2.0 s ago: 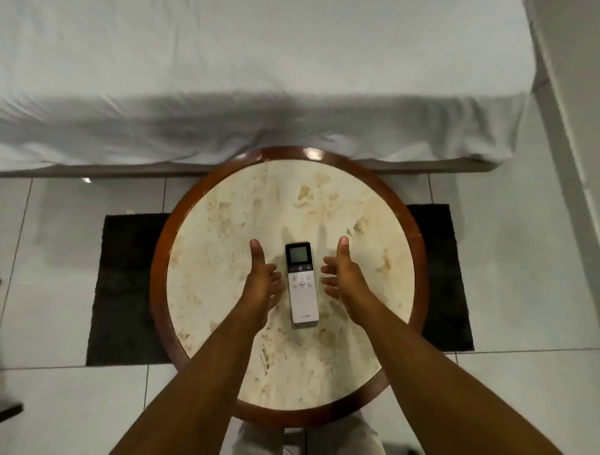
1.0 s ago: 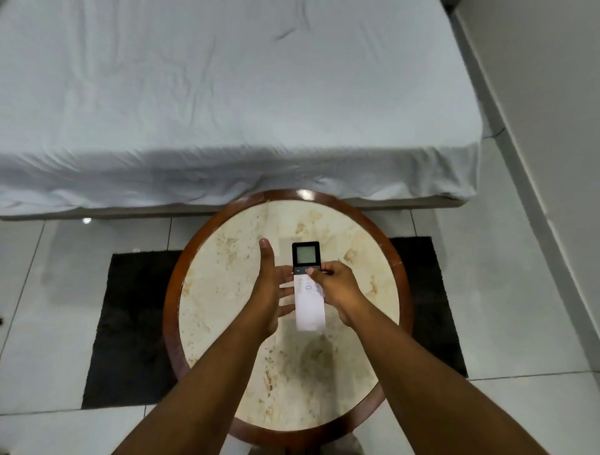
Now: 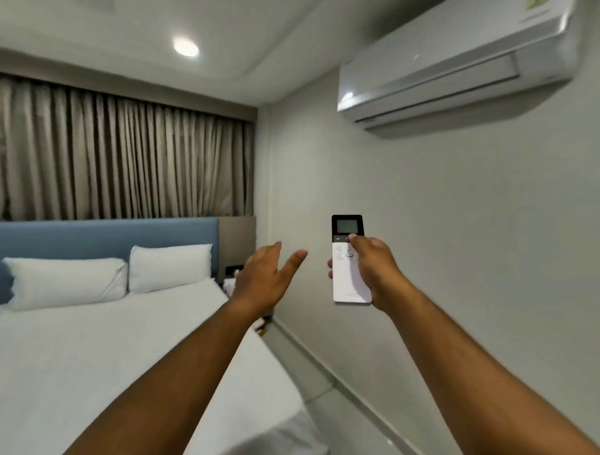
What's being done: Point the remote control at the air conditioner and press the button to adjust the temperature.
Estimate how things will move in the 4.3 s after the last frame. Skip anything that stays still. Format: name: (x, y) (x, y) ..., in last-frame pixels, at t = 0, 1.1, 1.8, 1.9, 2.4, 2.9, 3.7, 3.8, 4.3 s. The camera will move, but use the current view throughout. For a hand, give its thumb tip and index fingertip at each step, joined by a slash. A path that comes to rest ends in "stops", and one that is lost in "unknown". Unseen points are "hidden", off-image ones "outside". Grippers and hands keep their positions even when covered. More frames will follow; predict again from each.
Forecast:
white and black air conditioner remote: (350, 259) (534, 141) (536, 123) (541, 120) (550, 117) (547, 121) (532, 122) (530, 124) (514, 129)
left hand: (303, 250)/(281, 241) (445, 159)/(403, 112) (444, 140)/(396, 88) (444, 137)/(397, 85) (446, 134)/(400, 80) (446, 134)/(399, 80) (436, 132)/(389, 80) (435, 133)/(388, 81) (425, 136)/(379, 85)
right hand: (352, 237)/(344, 250) (534, 108)/(522, 126) (533, 99)/(531, 99) (536, 94)/(532, 95) (542, 91)/(539, 90) (538, 97)/(535, 97) (530, 104)/(522, 101) (529, 104)/(521, 101) (514, 112)/(508, 108)

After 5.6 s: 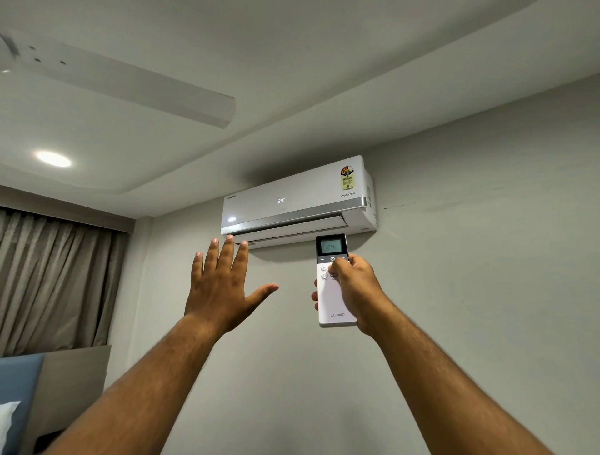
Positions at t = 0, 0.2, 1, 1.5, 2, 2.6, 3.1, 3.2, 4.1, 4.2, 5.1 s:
white and black air conditioner remote: (335, 280) (333, 279) (330, 281) (329, 283) (327, 281) (324, 285) (323, 284) (322, 284) (321, 285) (320, 288) (229, 338)
left hand: (273, 284)/(241, 239) (271, 284)/(240, 240) (269, 288)/(237, 244) (269, 289)/(237, 244) (267, 287)/(234, 242) (265, 289)/(231, 244) (262, 289)/(229, 244) (262, 289)/(229, 244) (261, 290)/(227, 243) (260, 290)/(226, 243) (190, 330)/(198, 343)
right hand: (333, 269)/(330, 265) (332, 267)/(329, 263) (328, 270)/(326, 266) (328, 270)/(326, 266) (326, 269)/(325, 265) (322, 272)/(321, 268) (321, 271)/(321, 267) (321, 271)/(320, 266) (319, 272)/(318, 267) (317, 274)/(316, 269) (230, 317)/(225, 318)

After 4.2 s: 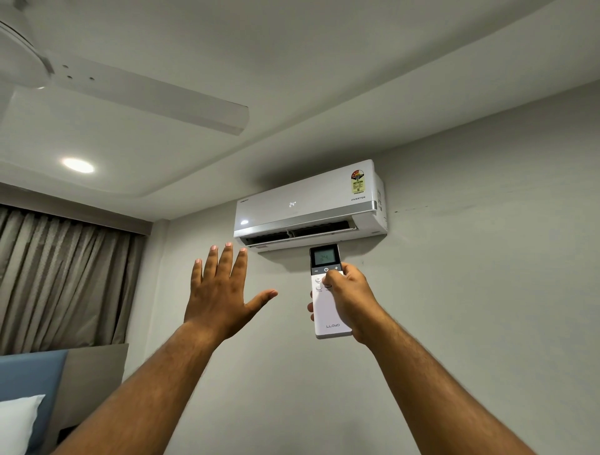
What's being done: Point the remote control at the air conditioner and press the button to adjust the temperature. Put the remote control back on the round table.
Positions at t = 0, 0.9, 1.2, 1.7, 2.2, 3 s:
white and black air conditioner remote: (329, 290) (243, 336) (134, 400) outside hidden hidden
left hand: (272, 291)/(241, 246) (207, 328)/(214, 340) (108, 393)/(118, 401) outside unknown
right hand: (327, 276)/(325, 272) (244, 316)/(239, 317) (145, 373)/(138, 371) outside outside unknown

